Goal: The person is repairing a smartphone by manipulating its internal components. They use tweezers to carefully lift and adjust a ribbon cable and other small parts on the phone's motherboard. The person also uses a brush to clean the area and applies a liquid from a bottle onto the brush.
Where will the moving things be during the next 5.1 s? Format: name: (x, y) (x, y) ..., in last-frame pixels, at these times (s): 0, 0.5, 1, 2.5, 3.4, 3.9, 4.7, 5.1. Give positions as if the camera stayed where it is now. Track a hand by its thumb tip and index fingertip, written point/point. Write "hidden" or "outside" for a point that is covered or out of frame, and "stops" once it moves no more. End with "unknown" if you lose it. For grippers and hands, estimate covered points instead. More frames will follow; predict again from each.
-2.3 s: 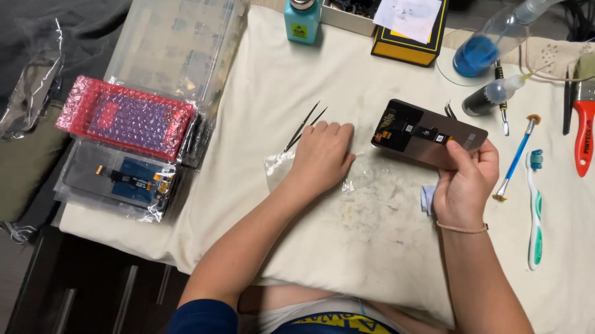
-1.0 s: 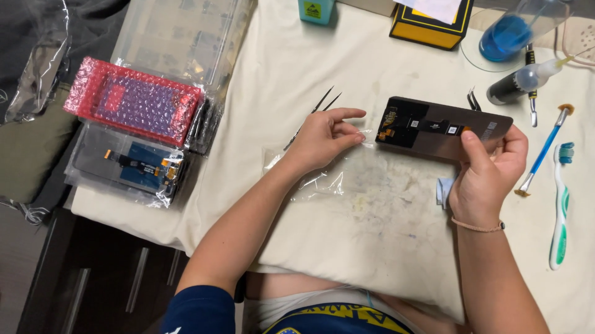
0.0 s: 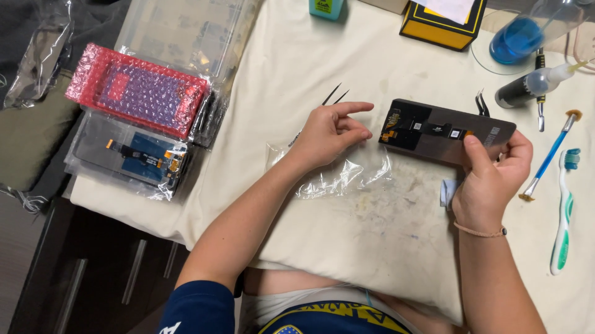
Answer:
phone screen with brownish glossy back: (446, 133) (450, 130) (437, 135) (399, 167) (375, 162) (369, 196) (407, 175) (405, 171)
clear plastic sleeve: (330, 170) (330, 169) (330, 172) (338, 190) (367, 174) (394, 196) (413, 188) (407, 172)
left hand: (367, 133)/(373, 107) (367, 139)/(373, 106) (371, 140)/(378, 116) (376, 168)/(376, 164) (380, 118)/(391, 114) (379, 196)/(389, 184) (386, 151)/(398, 161) (364, 139)/(372, 157)
right hand: (473, 137)/(503, 131) (476, 137)/(507, 132) (461, 140)/(489, 133) (419, 164)/(453, 139) (405, 175)/(422, 141) (376, 195)/(390, 157) (439, 170)/(450, 174) (445, 170)/(443, 180)

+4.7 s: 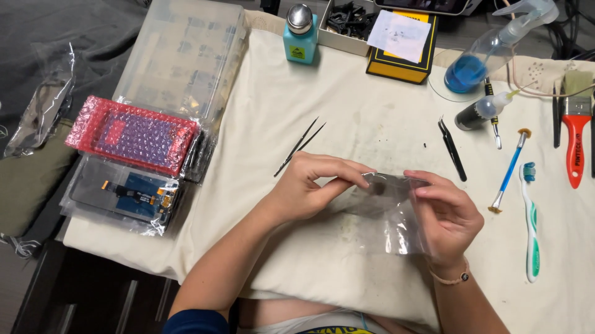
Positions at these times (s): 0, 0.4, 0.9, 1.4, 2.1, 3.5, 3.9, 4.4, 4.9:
phone screen with brownish glossy back: (379, 197) (378, 193) (361, 193) (43, 235) (107, 209) (135, 188) (126, 184) (141, 181) (141, 181)
clear plastic sleeve: (386, 209) (380, 194) (365, 193) (53, 231) (113, 208) (143, 189) (130, 185) (142, 184) (142, 184)
left hand: (358, 177)/(367, 185) (338, 168)/(346, 183) (344, 188)/(349, 175) (83, 241)/(88, 241) (133, 228)/(123, 197) (121, 167)/(55, 161) (75, 224)/(84, 214) (166, 234)/(94, 246) (387, 259)/(362, 222)
right hand: (409, 190)/(419, 194) (416, 190)/(414, 199) (407, 202)/(396, 200) (408, 169)/(394, 163) (401, 192)/(383, 185) (402, 184)/(388, 176) (392, 182)/(382, 177) (548, 217)/(560, 200) outside

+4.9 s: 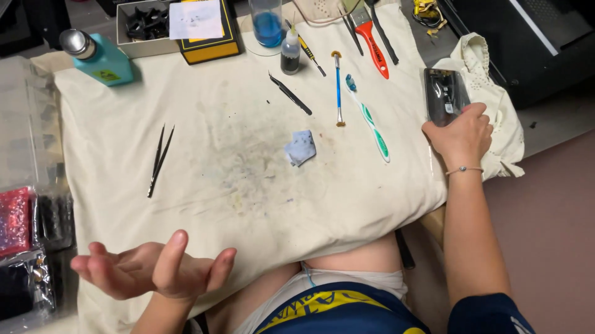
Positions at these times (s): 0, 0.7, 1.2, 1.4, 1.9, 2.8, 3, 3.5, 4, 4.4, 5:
phone screen with grey back and orange ribbon cable: (446, 100) (277, 98) (211, 144) (216, 144) (179, 158) (191, 157) (194, 164) (200, 163) stops
clear plastic sleeve: (445, 108) (281, 100) (222, 140) (228, 136) (151, 118) (105, 161) (92, 144) (81, 146) (66, 148) (73, 169) (73, 169)
straight black tweezers: (160, 161) (160, 161) (160, 161) (160, 161) (160, 161) (160, 161) (160, 161) (160, 161) (160, 161) (152, 169) (190, 166)
curved black tweezers: (291, 95) (291, 95) (291, 95) (291, 95) (291, 95) (291, 95) (291, 95) (291, 95) (291, 95) (291, 95) (275, 115)
left hand: (224, 253)/(178, 239) (228, 185)/(209, 149) (192, 163)/(190, 154) (192, 165)/(194, 157) (140, 153)/(127, 145) (92, 171)/(82, 159) (112, 156)/(95, 142) (139, 161)/(103, 144) (117, 165)/(82, 145) (152, 175)/(137, 182) (178, 175)/(189, 162)
right hand: (429, 126)/(466, 114) (298, 132)/(296, 122) (247, 148)/(242, 147) (256, 148)/(248, 145) (228, 184)/(220, 161) (216, 181)/(209, 179) (214, 208)/(204, 196) (220, 187)/(231, 189) (241, 155)/(250, 158) (291, 152)/(299, 153) (263, 118)/(264, 107)

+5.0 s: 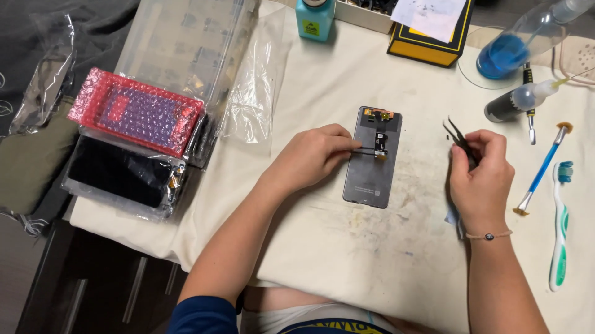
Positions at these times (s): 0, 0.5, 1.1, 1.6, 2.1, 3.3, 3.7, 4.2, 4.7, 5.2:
straight black tweezers: (355, 149) (352, 158) (350, 159) (346, 154) (348, 156) (345, 158) (344, 154) (343, 153) (347, 156) (348, 161)
curved black tweezers: (466, 148) (415, 174) (415, 181) (404, 175) (403, 174) hidden outside (429, 48) (416, 105) (403, 166)
left hand: (345, 153)/(361, 147) (346, 158)/(352, 159) (344, 160)/(352, 161) (340, 156)/(353, 150) (343, 159)/(356, 152) (333, 163)/(334, 173) (333, 161)/(338, 171) (333, 161)/(336, 170) (338, 165)/(339, 171) (339, 169)/(340, 173)
right hand: (460, 148)/(471, 139) (412, 175)/(404, 162) (410, 183)/(401, 174) (400, 174)/(386, 167) (400, 174)/(389, 170) (445, 93)/(430, 79) (458, 4)/outside outside (437, 39)/(420, 11) (384, 166)/(382, 149)

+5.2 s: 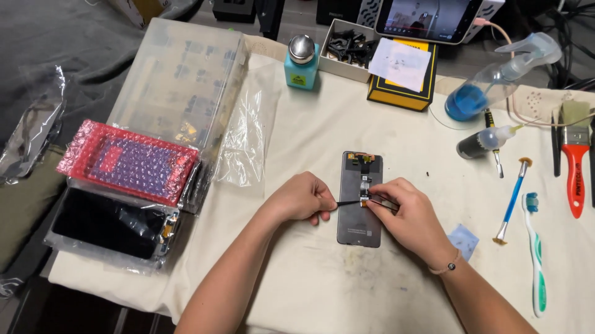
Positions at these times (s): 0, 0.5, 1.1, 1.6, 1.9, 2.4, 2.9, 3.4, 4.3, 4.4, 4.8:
curved black tweezers: (390, 205) (396, 196) (399, 197) (394, 199) (399, 195) (396, 210) (396, 214) (395, 216) stops
right hand: (372, 204)/(369, 188) (377, 197)/(372, 189) (376, 202)/(374, 196) (373, 201)/(374, 208) (380, 191)/(374, 186) (385, 206)/(378, 198) (379, 204)/(374, 201) stops

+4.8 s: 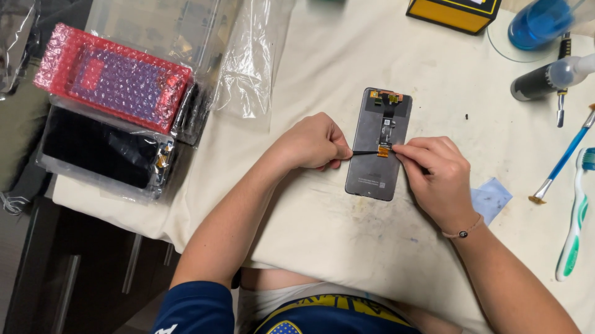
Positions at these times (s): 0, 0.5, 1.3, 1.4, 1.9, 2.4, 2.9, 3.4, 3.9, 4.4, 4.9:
curved black tweezers: (421, 166) (423, 168) (425, 169) (426, 169) (425, 169) (423, 169) (420, 169) (421, 169) (421, 165) (419, 164) (443, 152)
right hand: (402, 149)/(395, 148) (402, 151)/(397, 149) (403, 152)/(399, 151) (405, 151)/(401, 151) (404, 151)/(398, 150) (401, 151)/(396, 150) (400, 149)/(394, 148) (401, 150)/(395, 150) (407, 149)/(397, 151) (404, 147)/(396, 149) (425, 141)/(421, 133)

